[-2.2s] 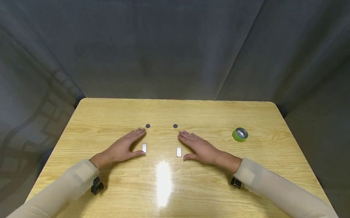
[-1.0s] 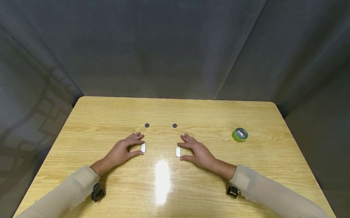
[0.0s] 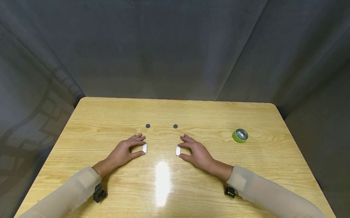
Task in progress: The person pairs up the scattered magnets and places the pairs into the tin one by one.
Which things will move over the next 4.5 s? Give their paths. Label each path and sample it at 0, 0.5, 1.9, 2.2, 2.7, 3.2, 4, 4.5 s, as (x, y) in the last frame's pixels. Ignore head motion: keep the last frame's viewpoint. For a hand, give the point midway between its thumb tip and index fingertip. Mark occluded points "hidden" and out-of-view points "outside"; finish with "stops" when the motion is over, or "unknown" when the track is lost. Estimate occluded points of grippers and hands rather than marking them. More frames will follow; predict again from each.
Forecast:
rectangular silver magnet: (145, 148) hidden (151, 146) (152, 145) (155, 145) (156, 144) stops
rectangular silver magnet: (178, 151) (177, 150) (174, 147) (174, 147) (173, 146) (172, 146) (170, 145) (169, 145)
right hand: (180, 152) (180, 151) (176, 148) (176, 148) (175, 148) (174, 147) (172, 146) (171, 146)

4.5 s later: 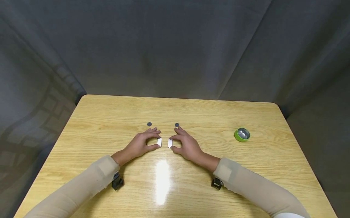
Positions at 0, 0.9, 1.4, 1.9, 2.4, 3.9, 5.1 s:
right hand: (172, 144) (170, 144) (168, 144) (168, 144) (168, 145) (189, 131) (220, 123)

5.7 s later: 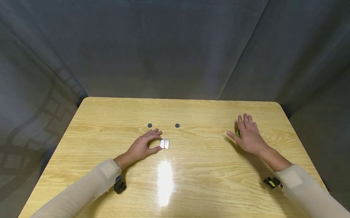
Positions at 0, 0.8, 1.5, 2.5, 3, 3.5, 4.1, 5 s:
rectangular silver magnet: (162, 144) (163, 143) (163, 143) (162, 143) (163, 143) (165, 143) (170, 139) (187, 133)
rectangular silver magnet: (167, 144) (167, 144) (167, 144) (167, 144) (167, 145) (169, 144) (174, 139) (191, 133)

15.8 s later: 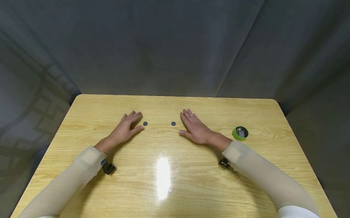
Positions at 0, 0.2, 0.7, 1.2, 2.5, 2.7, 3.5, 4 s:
right hand: (182, 122) (179, 123) (176, 125) stops

